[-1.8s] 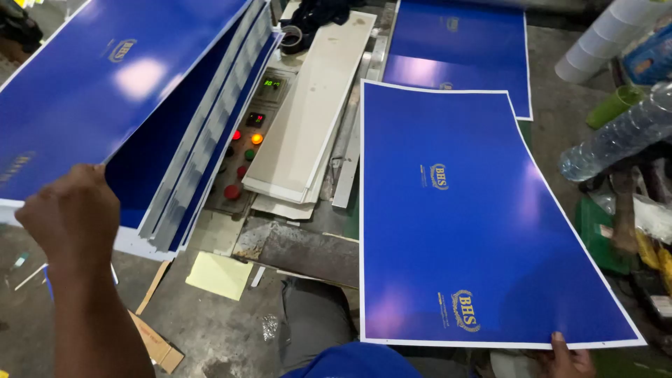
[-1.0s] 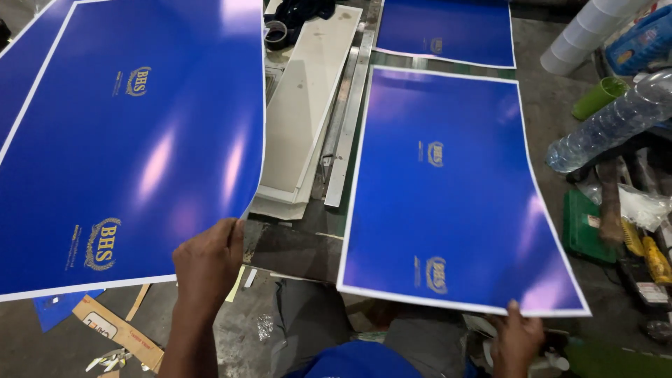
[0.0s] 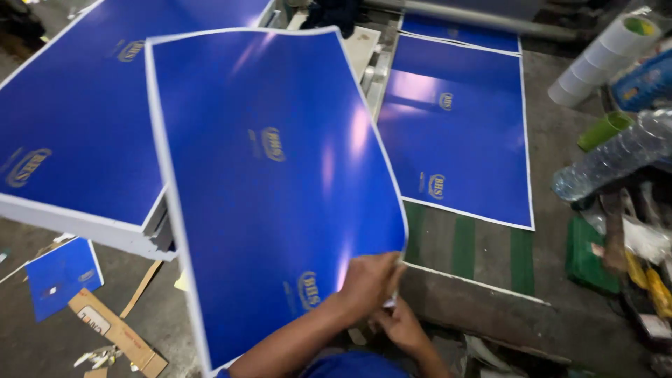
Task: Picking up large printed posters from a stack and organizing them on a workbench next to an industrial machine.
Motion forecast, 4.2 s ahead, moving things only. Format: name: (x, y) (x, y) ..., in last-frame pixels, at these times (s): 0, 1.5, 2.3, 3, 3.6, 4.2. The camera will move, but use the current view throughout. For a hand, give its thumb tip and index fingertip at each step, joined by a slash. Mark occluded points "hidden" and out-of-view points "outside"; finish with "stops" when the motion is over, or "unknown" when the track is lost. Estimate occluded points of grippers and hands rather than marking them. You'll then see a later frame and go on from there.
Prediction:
blue BHS poster: (273, 189) (473, 227) (455, 177) (485, 45) stops
blue BHS poster: (89, 100) (135, 82) (150, 100) (240, 167) (342, 199) (462, 208)
blue BHS poster: hidden hidden hidden (149, 127) (149, 127) (175, 106)
left hand: (400, 267)/(397, 256) (134, 197)/(117, 206) (169, 184)/(157, 197) (353, 253)/(353, 247) (323, 243)/(322, 231) (171, 209)/(176, 201)
right hand: (372, 310)/(371, 300) (533, 354)/(540, 337) (493, 281)/(492, 275) (382, 293)/(381, 274) (433, 296)/(435, 282) (536, 351)/(543, 331)

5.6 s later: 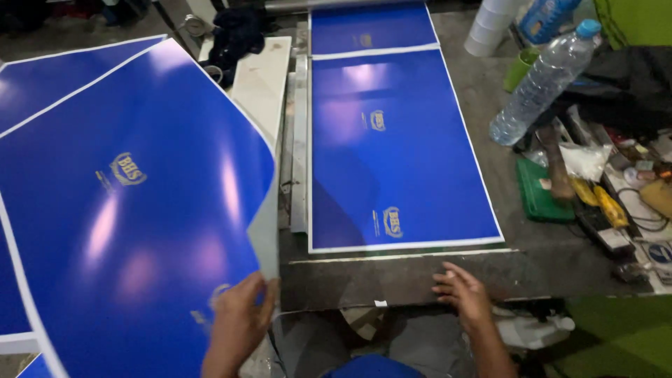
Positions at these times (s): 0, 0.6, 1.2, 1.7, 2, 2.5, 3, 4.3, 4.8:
blue BHS poster: (136, 215) (286, 231) (386, 205) (414, 210) (414, 210) (390, 197) (343, 68) stops
blue BHS poster: (52, 84) (52, 84) outside (14, 206) (111, 219) (105, 228) (112, 237) hidden hidden
left hand: (272, 283)/(260, 291) (322, 288)/(317, 272) (89, 307)/(64, 321) (114, 282)/(109, 295) (252, 267)/(245, 273) (256, 268)/(250, 272) (284, 277)/(279, 265) (90, 297)/(65, 313) (51, 258)/(49, 289)
right hand: (454, 272)/(449, 264) (400, 284)/(395, 280) (494, 276)/(495, 258) (525, 301)/(527, 286) (531, 319)/(536, 306) (484, 304)/(487, 294) (452, 280)/(449, 271) unknown

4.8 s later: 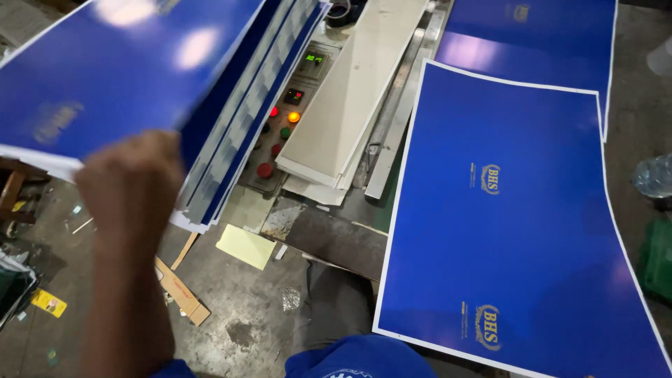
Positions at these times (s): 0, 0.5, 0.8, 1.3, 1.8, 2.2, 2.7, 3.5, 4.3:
blue BHS poster: hidden hidden (488, 205) (545, 24) stops
blue BHS poster: (110, 68) (210, 101) (205, 118) (150, 129) (246, 134) (325, 160) (464, 209) (509, 215) (499, 174)
blue BHS poster: hidden (112, 33) (112, 33) (112, 33) (112, 33) (112, 33) (112, 33) (158, 33) (154, 117)
left hand: (164, 140)/(155, 166) (312, 205)/(304, 209) (323, 221)/(317, 219) (334, 264)/(335, 253) (398, 267)/(398, 256) (377, 279)/(375, 256) (203, 183)/(155, 162) (109, 179)/(104, 174) (261, 209)/(256, 203)

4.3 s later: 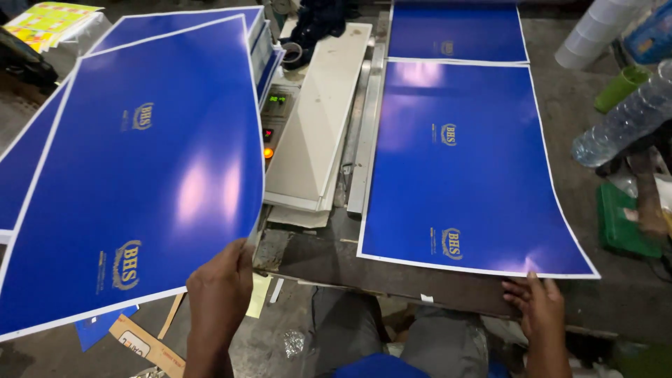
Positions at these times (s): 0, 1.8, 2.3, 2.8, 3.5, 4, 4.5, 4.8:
blue BHS poster: (462, 168) (423, 35) (423, 35) (423, 35) (423, 35) (423, 35) hidden hidden
blue BHS poster: (142, 173) hidden hidden (472, 203) (453, 133) (473, 48) stops
blue BHS poster: (26, 158) (91, 130) (89, 121) (139, 152) (132, 162) (159, 189) (298, 192) (432, 185)
left hand: (251, 248)/(245, 243) (177, 218)/(155, 231) (118, 190)/(108, 206) (219, 244)/(207, 260) (217, 256)/(209, 261) (303, 270)/(298, 267) (395, 295)/(389, 262) (226, 269)/(224, 252)

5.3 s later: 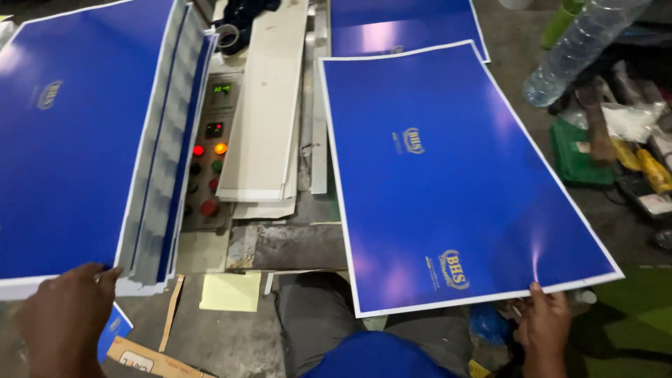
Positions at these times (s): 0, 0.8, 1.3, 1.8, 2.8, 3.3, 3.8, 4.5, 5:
blue BHS poster: (441, 178) (418, 150) (389, 10) stops
blue BHS poster: (68, 142) (10, 201) (36, 236) (224, 211) (422, 184) (432, 187) (410, 157) (535, 87) (535, 87)
blue BHS poster: hidden hidden outside outside (20, 173) (24, 216) (39, 240) (298, 165) (319, 174)
left hand: (62, 277)/(53, 276) (137, 265)/(131, 286) (298, 270)/(292, 272) (367, 282)/(359, 279) (92, 275)/(85, 283) (194, 265)/(185, 279) (256, 259)/(250, 263) (348, 266)/(343, 256) (348, 284)/(342, 263)
right hand: (531, 284)/(532, 275) (490, 241)/(493, 233) (444, 249)/(444, 235) (377, 278)/(371, 269) (543, 286)/(544, 273) (551, 298)/(560, 283) (521, 255)/(522, 248) (385, 283)/(384, 264) (388, 277)/(383, 272)

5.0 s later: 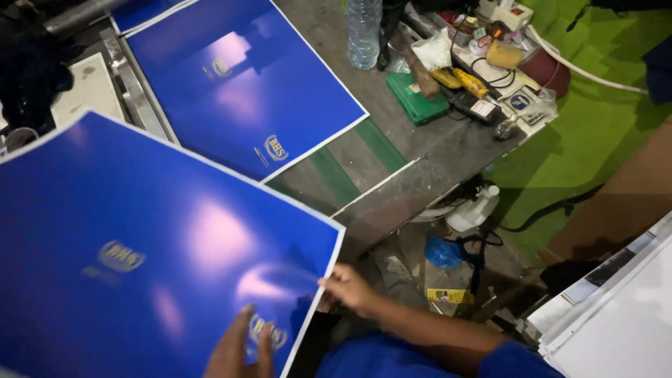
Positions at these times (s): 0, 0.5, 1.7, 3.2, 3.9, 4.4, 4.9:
blue BHS poster: (147, 268) (256, 210) (286, 187) (98, 88) stops
blue BHS poster: outside outside outside (165, 281) (293, 176) (315, 172) (291, 171)
right hand: (321, 283)/(315, 281) (402, 217)/(399, 211) (426, 221)/(423, 213) (336, 263)/(332, 263) (419, 211)/(416, 202) (438, 210)/(435, 203) (412, 215)/(409, 207)

